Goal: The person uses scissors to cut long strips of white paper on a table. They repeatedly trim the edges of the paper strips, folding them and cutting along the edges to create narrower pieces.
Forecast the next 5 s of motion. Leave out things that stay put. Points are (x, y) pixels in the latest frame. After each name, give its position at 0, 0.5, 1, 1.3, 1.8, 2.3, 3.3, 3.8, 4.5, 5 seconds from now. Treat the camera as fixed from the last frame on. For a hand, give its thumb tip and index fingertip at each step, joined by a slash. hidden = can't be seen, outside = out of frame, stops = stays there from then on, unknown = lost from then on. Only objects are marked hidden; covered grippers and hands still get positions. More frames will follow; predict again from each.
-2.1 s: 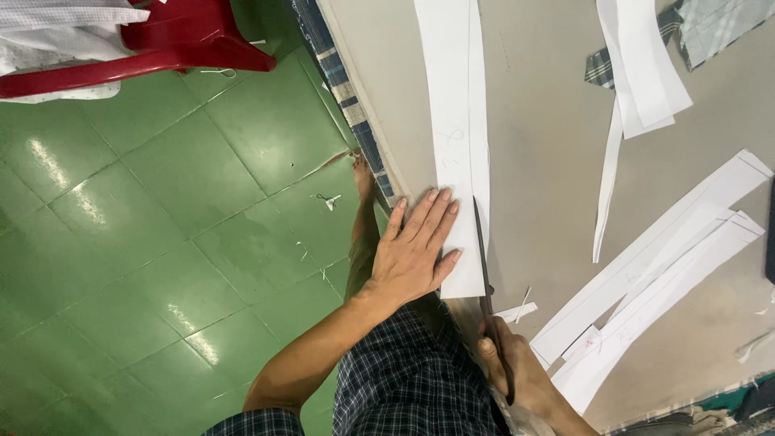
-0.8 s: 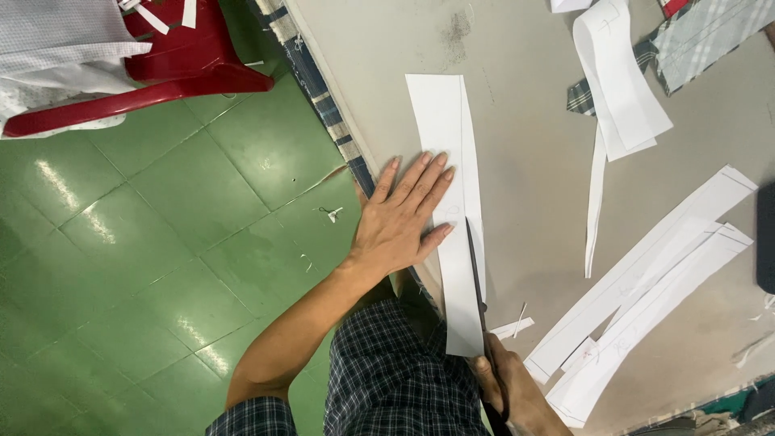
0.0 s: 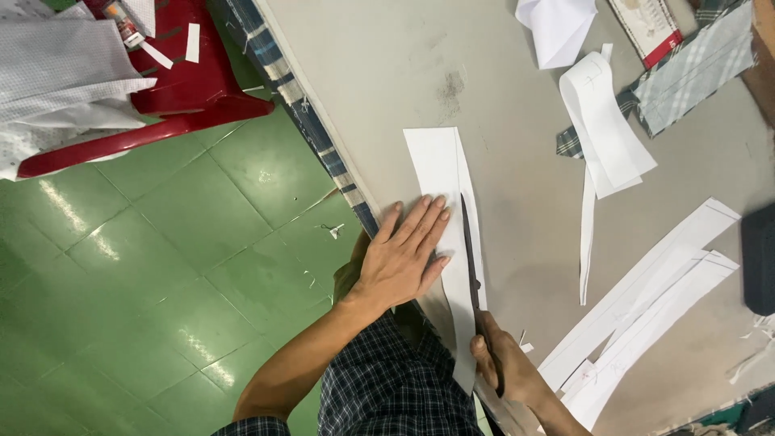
large black scissors: (475, 288) (470, 271) (468, 245) (465, 230) (580, 289) (606, 377) (621, 356) stops
wide curved white paper strip: (449, 252) (446, 240) (447, 241) (444, 241) (442, 187) (454, 215) (454, 227) (447, 221) (518, 351) (509, 263)
thin tapered white paper offcut: (477, 254) (477, 254) (477, 254) (477, 254) (477, 254) (604, 285) (611, 279) stops
small white paper scrap: (527, 348) (527, 348) (527, 348) (527, 348) (527, 348) (527, 348) (566, 317) (586, 301) (587, 309) (587, 309)
left hand: (449, 253)/(450, 207) (442, 185)/(446, 135) (441, 185)/(444, 133) (439, 185)/(442, 134) (446, 131)/(432, 63) (630, 341)/(637, 278) (473, 244)/(461, 177) (460, 242)/(459, 176) (491, 312)/(511, 325) (466, 268)/(499, 272)
right hand: (473, 339)/(471, 347) (465, 317)/(464, 328) (461, 291)/(465, 309) (456, 275)/(458, 288) (536, 327)/(543, 314) (566, 406)/(579, 393) (517, 332)/(557, 315) (539, 301)/(586, 309) (523, 381)/(526, 374) (453, 328)/(489, 331)

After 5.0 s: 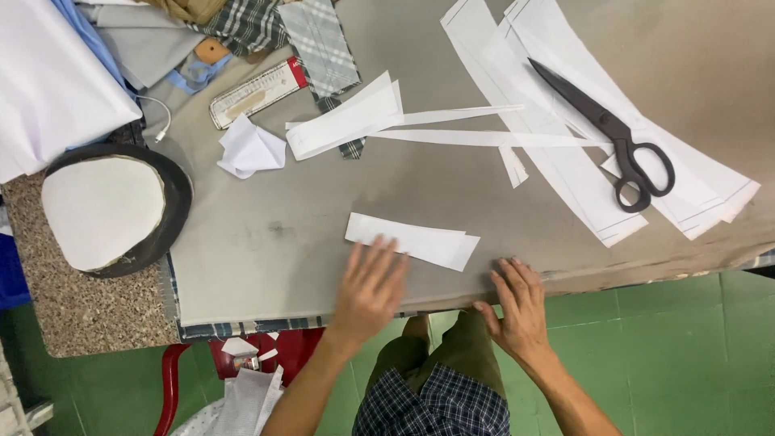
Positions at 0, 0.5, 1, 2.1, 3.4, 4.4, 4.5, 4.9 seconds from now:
wide curved white paper strip: (412, 241) (385, 233) (421, 249) (430, 248) (429, 250) (424, 254) stops
left hand: (400, 278)/(410, 256) (371, 276)/(371, 236) (439, 305)/(433, 255) (473, 297)/(471, 255) (587, 343)/(582, 309) (454, 259)/(421, 242) stops
right hand: (472, 301)/(489, 272) (422, 301)/(425, 261) (470, 310)/(471, 269) (478, 292)/(478, 262) (512, 287)/(480, 263) stops

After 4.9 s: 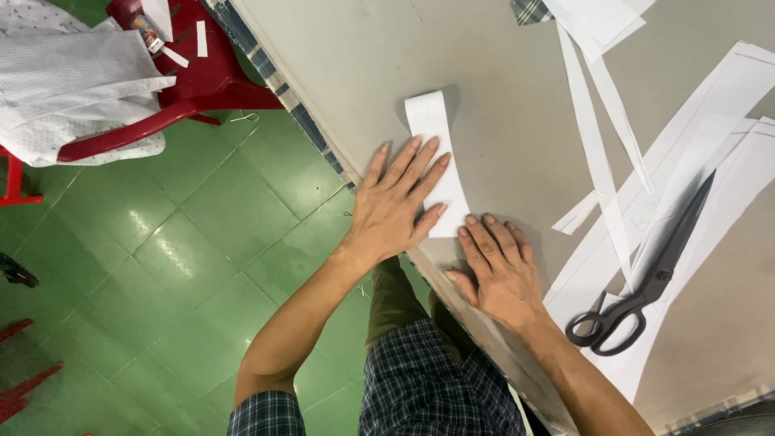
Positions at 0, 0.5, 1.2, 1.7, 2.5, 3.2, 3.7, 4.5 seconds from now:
large black scissors: (658, 279) (658, 279) (658, 279) (654, 280) (559, 326) (507, 322) (495, 305) (496, 306)
right hand: (447, 271)/(457, 228) (447, 268)/(457, 226) (461, 272)/(472, 235) (593, 339)/(631, 313) (541, 393)/(534, 367) (524, 351)/(496, 365) (492, 351)/(483, 348) (492, 352)/(490, 353)

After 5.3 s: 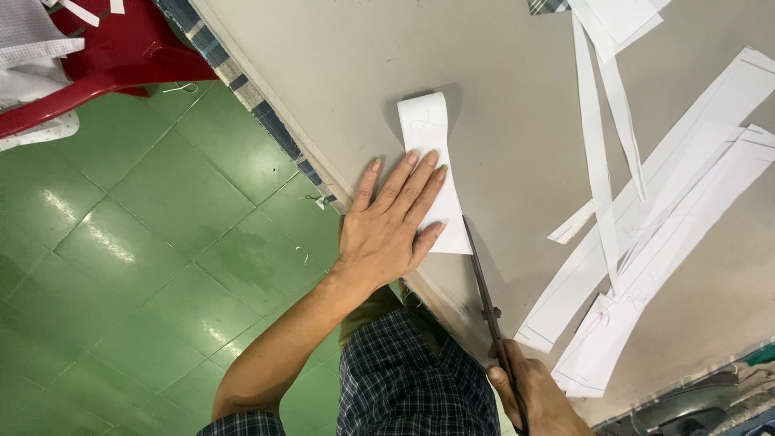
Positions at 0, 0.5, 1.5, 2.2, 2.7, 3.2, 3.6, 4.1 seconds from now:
large black scissors: (489, 314) (482, 293) (476, 287) (476, 274) (472, 274) (472, 272) (473, 269) (493, 270)
left hand: (445, 222)/(445, 166) (442, 221)/(445, 167) (438, 218)/(444, 166) (435, 215)/(429, 155) stops
right hand: (488, 364)/(484, 362) (487, 353)/(476, 345) (476, 341)/(472, 340) (475, 332)/(470, 329) (467, 326)/(466, 329) (467, 327)/(462, 322) (466, 322)/(465, 317) (482, 329)/(476, 322)

